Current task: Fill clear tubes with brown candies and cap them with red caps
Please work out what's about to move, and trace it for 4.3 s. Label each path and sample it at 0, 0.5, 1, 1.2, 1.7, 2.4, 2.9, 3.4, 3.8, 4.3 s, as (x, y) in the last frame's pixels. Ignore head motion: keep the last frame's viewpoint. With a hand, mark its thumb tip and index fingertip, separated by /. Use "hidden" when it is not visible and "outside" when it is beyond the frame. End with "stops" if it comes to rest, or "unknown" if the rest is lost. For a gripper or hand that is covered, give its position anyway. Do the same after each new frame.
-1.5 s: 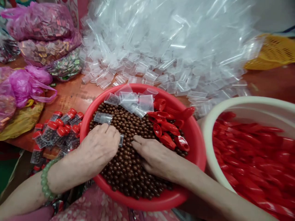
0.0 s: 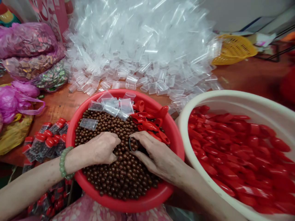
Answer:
clear plastic tube with brown candies: (111, 151) (116, 148) (111, 148) (110, 145) (107, 145) (93, 141) (95, 141) (103, 155) (101, 156) (99, 154)
clear plastic tube with brown candies: (135, 144) (126, 147) (121, 147) (121, 149) (121, 149) (121, 149) hidden hidden hidden hidden
red plastic cap: hidden hidden hidden hidden hidden (118, 143) (109, 150) (122, 145) (106, 147) (106, 145)
left hand: (111, 152)/(114, 152) (123, 168)/(124, 149) (118, 159)/(117, 144) (116, 154)/(114, 140) (112, 151)/(116, 150) (108, 141)/(104, 140) (113, 145)/(105, 148) (117, 163)/(116, 159) (114, 164)/(110, 160) (111, 159)/(109, 155)
right hand: (136, 149)/(127, 143) (128, 151)/(120, 144) (125, 153)/(118, 148) (136, 143)/(128, 131) (149, 129)/(139, 126) (122, 149)/(119, 143) (121, 154)/(108, 149) (123, 146)/(115, 139) (107, 149)/(103, 147) (109, 147)/(104, 146)

